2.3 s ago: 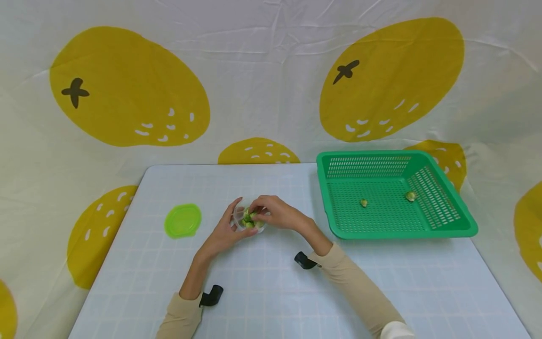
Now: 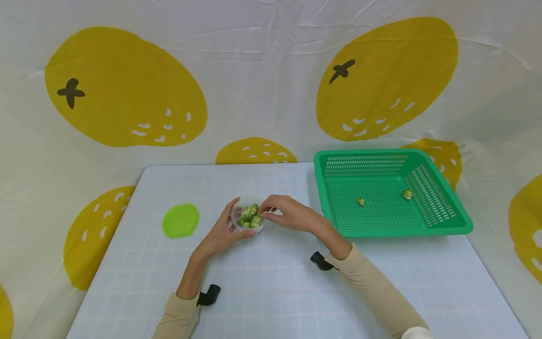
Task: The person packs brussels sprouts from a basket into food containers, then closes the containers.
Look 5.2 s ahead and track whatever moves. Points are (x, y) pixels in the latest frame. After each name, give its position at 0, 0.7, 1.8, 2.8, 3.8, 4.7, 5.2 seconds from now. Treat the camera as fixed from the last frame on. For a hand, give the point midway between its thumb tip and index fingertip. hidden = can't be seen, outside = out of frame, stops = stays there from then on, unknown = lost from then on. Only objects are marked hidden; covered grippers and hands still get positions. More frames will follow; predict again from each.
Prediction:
right hand: (261, 217) (286, 203) (327, 188) (353, 191) (355, 203) (356, 206) (350, 210)

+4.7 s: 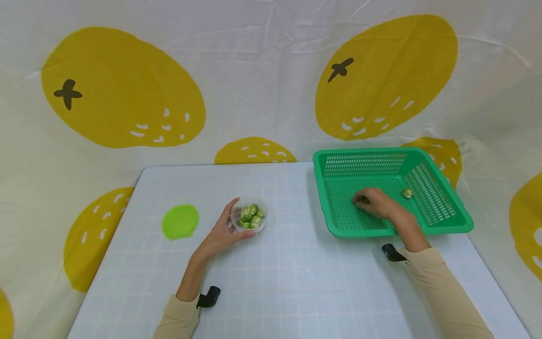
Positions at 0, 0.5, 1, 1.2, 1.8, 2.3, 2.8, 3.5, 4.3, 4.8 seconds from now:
small pale brussels sprout: (360, 201) (355, 204) hidden hidden hidden (336, 209) (331, 196) (310, 196) stops
right hand: (356, 205) (350, 210) (342, 224) (338, 229) (338, 228) (336, 211) (331, 199) (311, 198) (314, 199) (315, 199)

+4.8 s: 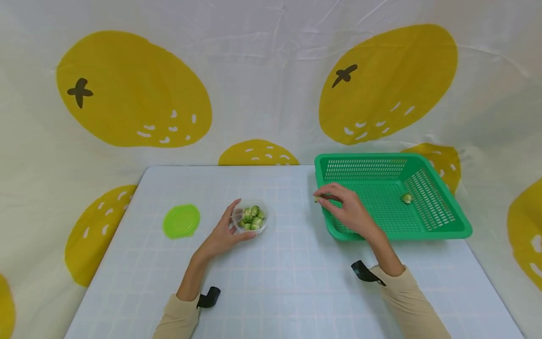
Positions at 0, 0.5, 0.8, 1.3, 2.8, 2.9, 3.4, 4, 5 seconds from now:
small pale brussels sprout: (317, 199) (305, 199) (290, 199) (270, 203) (245, 219) (244, 220) (243, 222) stops
right hand: (318, 201) (303, 202) (288, 202) (268, 206) (244, 221) (244, 222) (243, 224) (243, 227) (247, 224)

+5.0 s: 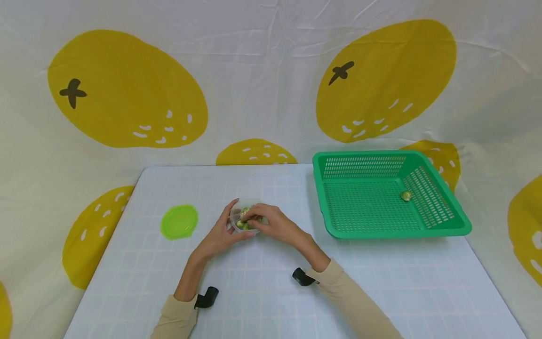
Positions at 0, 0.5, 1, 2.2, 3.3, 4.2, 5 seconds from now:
right hand: (244, 224) (253, 222) (264, 216) (295, 201) (336, 189) (368, 182) (396, 185)

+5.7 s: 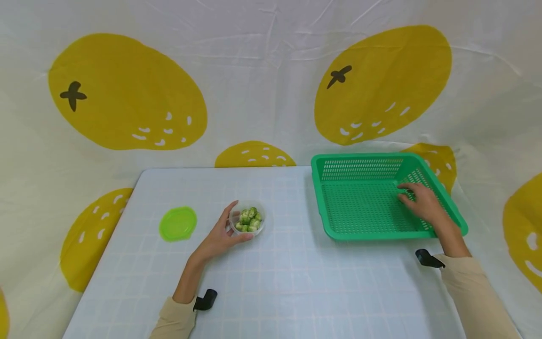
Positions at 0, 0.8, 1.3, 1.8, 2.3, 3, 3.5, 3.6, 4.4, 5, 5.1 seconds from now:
large brussels sprout: (403, 198) (403, 199) (406, 197) (401, 192) (394, 189) (383, 187) (370, 186) (363, 185) (339, 186) (318, 189) (313, 189)
right hand: (401, 193) (405, 199) (402, 200) (400, 194) (394, 191) (383, 190) (371, 190) (365, 190) (339, 190) (317, 193) (313, 194)

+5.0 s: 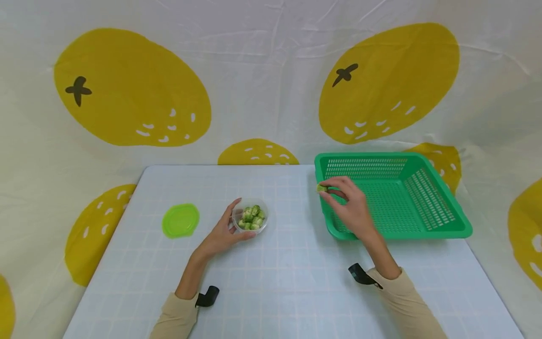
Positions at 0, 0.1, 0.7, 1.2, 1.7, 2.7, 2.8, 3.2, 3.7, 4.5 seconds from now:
large brussels sprout: (322, 188) (317, 189) (291, 194) (274, 202) (263, 210) (261, 214) stops
right hand: (321, 192) (317, 193) (291, 199) (271, 205) (259, 212) (251, 219) (251, 219) (253, 217) (260, 210) (257, 212)

